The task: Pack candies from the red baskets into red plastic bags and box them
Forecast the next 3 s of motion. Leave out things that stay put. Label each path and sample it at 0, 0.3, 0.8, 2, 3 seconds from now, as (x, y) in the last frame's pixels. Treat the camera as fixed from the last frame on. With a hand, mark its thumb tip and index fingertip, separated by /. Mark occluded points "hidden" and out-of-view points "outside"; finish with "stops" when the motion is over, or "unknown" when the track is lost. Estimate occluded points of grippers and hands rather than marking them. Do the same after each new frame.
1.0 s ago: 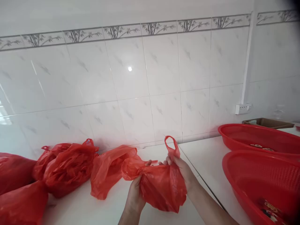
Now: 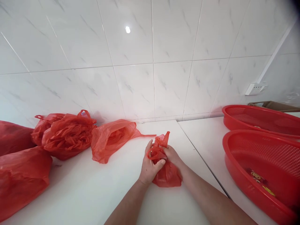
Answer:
left hand: (163, 158)/(155, 144) (150, 148)/(155, 157) (150, 150)/(150, 154) (140, 149)/(141, 144) (159, 162)/(159, 154)
right hand: (158, 147)/(159, 152) (158, 150)/(156, 152) (157, 155)/(160, 153) (175, 143)/(176, 140) (160, 153)/(158, 153)

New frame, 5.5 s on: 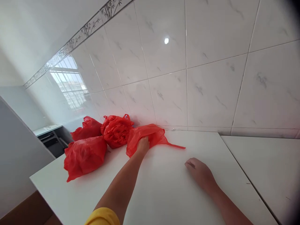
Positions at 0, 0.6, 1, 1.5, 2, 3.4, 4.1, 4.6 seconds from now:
small red plastic bag: hidden (172, 161) (165, 156) (172, 165) (174, 169) (161, 161) (173, 160) (187, 193)
left hand: (151, 139)/(152, 140) (157, 170)/(161, 170) (140, 166)/(143, 162) (140, 170)/(146, 165) (174, 178)/(171, 161) (154, 157)/(154, 160) (147, 162)/(145, 162) (174, 187)/(178, 180)
right hand: (188, 165)/(189, 170) (185, 166)/(182, 161) (195, 159)/(195, 154) (200, 157)/(197, 149) (189, 172)/(184, 158) (193, 177)/(186, 175) (210, 168)/(208, 165) (204, 167)/(204, 165)

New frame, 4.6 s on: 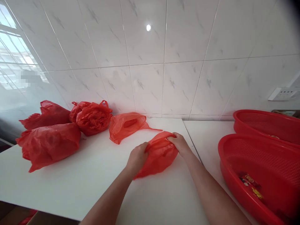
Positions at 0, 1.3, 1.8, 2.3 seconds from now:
left hand: (149, 153)/(151, 148) (126, 142)/(121, 135) (139, 163)/(144, 156) (153, 174)/(154, 169)
right hand: (169, 138)/(169, 137) (154, 160)/(155, 150) (171, 153)/(168, 149) (173, 148)/(172, 145)

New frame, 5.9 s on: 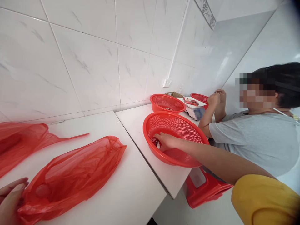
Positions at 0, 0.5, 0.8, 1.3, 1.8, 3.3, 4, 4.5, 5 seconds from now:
small red plastic bag: hidden hidden hidden (80, 181) (79, 181) (89, 171) (59, 183) (32, 189) (73, 164)
handful of wrapped candies: (157, 142) (156, 143) (144, 142) (113, 140) (91, 165) (91, 165) hidden hidden hidden

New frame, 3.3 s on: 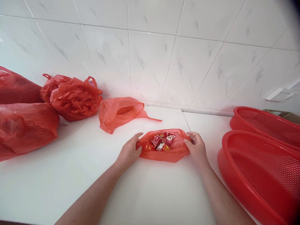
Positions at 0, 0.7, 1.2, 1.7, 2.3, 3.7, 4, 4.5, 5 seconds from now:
small red plastic bag: (163, 147) (162, 144) (160, 139) (158, 135) (160, 149) (156, 161) (159, 160) (158, 158) (158, 156)
left hand: (139, 147)/(143, 135) (129, 106)/(129, 108) (129, 95)/(130, 93) unknown
right hand: (185, 139)/(186, 134) (212, 118)/(215, 114) (218, 101)/(220, 98) (189, 124)/(179, 121) (177, 126)/(174, 131) (158, 137)/(164, 145) (160, 133)/(158, 138) (159, 142)/(157, 144) (166, 132)/(162, 137)

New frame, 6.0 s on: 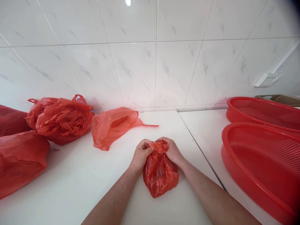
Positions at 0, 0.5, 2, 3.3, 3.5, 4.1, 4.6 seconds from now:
small red plastic bag: (160, 171) (161, 167) (155, 162) (43, 201) stops
translucent red bag of spare bags: (113, 126) (113, 126) (113, 126) (115, 126) (116, 124) (153, 139) (163, 145)
left hand: (155, 147)/(152, 147) (151, 144)/(152, 144) (149, 152)/(151, 153) (109, 145)/(97, 135) (107, 138)/(107, 140) (128, 139)/(136, 140) (144, 147)/(145, 139)
right hand: (159, 147)/(155, 144) (165, 139)/(161, 137) (163, 139)/(160, 140) (159, 145)/(158, 145) (159, 145)/(157, 145) (154, 144)/(149, 138) (155, 149)/(153, 148)

